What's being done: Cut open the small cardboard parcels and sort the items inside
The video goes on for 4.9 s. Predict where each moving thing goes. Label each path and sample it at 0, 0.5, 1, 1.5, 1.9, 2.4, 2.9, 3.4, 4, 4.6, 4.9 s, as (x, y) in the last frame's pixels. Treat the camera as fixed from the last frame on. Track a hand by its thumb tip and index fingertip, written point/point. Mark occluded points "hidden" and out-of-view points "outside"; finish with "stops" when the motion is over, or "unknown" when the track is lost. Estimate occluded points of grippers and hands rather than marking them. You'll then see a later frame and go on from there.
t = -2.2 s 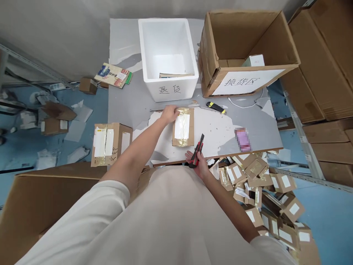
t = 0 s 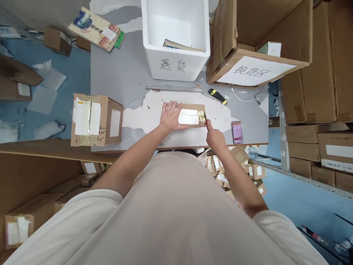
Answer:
small flat taped cardboard parcel: (189, 116) (189, 116) (187, 116) (187, 124) (186, 120) (186, 118) (189, 125) (189, 125) (192, 128) (193, 124) (193, 125)
red and black utility knife: (207, 123) (209, 131) (220, 129) (212, 123) (208, 127) (210, 128) (204, 122) (191, 126) (228, 137) (217, 134) (216, 144)
left hand: (189, 127)/(183, 105) (188, 127)/(183, 105) (181, 128)/(168, 104) (168, 123)/(167, 121) (173, 132)/(167, 120) (170, 130)/(167, 125) (182, 135)/(183, 132) (182, 137)/(183, 134) (183, 137)/(184, 135) (190, 139)/(186, 115) (189, 137)/(186, 115)
right hand: (211, 136)/(211, 122) (211, 142)/(211, 128) (217, 132)/(219, 127) (211, 125)/(209, 123) (207, 129)/(205, 127) (210, 131)/(207, 129) (207, 128)/(201, 119) (194, 130)/(180, 125) (237, 143)/(224, 134) (219, 139)/(217, 128) (218, 146)/(213, 135)

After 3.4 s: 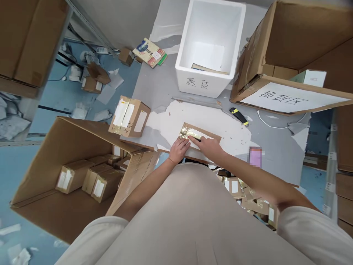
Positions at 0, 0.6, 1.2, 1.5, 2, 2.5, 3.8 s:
small flat taped cardboard parcel: (199, 138) (201, 142) (203, 138) (203, 139) (203, 134) stops
red and black utility knife: (199, 140) (236, 161) (226, 155) (222, 165) (217, 144) (216, 157) (226, 146)
left hand: (189, 148)/(191, 146) (190, 148)/(192, 147) (197, 152)/(199, 128) (197, 149)/(198, 128) (197, 142)/(192, 127) (202, 125)/(201, 113) (198, 145)/(199, 122)
right hand: (201, 145)/(189, 137) (246, 171)/(232, 157) (226, 160)/(228, 149) (224, 168)/(222, 155) (218, 146)/(218, 143) (215, 156)/(213, 156) (225, 155)/(226, 143)

